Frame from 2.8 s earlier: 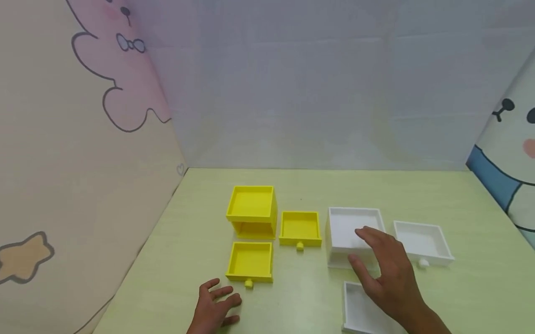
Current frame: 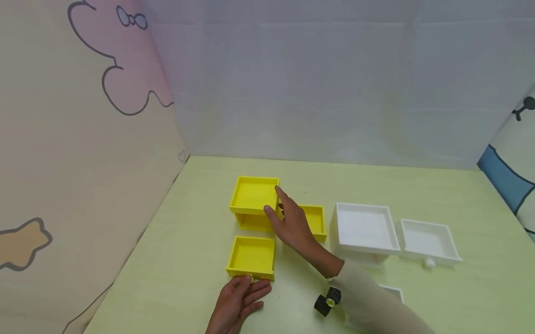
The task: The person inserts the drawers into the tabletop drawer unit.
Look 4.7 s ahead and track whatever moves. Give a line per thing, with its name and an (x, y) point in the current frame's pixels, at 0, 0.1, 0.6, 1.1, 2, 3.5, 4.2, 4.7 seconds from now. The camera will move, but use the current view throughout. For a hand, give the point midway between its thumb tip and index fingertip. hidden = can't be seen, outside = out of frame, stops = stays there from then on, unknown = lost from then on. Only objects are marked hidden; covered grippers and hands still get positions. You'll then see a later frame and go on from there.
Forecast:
yellow drawer with knob: (252, 257) (252, 257) (253, 257) (255, 252) (258, 240) (255, 238) stops
left hand: (253, 277) (253, 277) (253, 278) (255, 272) (257, 261) (252, 256) stops

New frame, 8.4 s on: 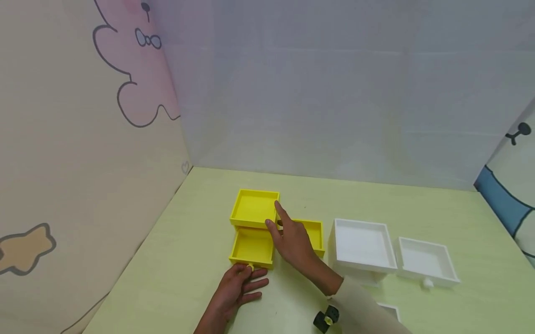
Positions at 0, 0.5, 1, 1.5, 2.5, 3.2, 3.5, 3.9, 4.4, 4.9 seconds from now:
yellow drawer with knob: (252, 248) (253, 247) (253, 246) (253, 244) (254, 241) (253, 240) (254, 240) stops
left hand: (252, 267) (252, 266) (253, 265) (252, 264) (253, 259) (252, 257) (253, 256) (252, 255) (253, 253) (253, 249)

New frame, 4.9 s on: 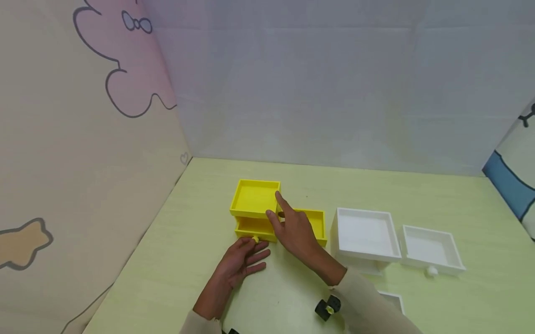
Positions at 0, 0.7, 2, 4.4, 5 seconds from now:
yellow drawer with knob: (315, 225) (315, 225) (315, 225) (316, 232) (310, 242)
left hand: (254, 240) (255, 235) (260, 238) (298, 251) (301, 260)
right hand: (271, 202) (270, 202) (273, 202) (274, 217) (272, 217)

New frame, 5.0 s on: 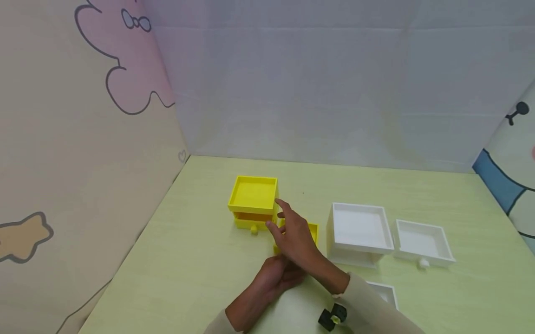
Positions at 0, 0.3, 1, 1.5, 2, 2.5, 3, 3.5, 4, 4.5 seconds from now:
yellow drawer with knob: (306, 236) (297, 242) (292, 246) (288, 248) (285, 251) (275, 251) (265, 247) (256, 240) (249, 236) (249, 235)
left hand: (298, 254) (296, 257) (293, 261) (290, 261) (285, 268) (274, 269) (266, 266) (257, 258) (250, 254) (249, 252)
right hand: (269, 211) (269, 209) (267, 202) stops

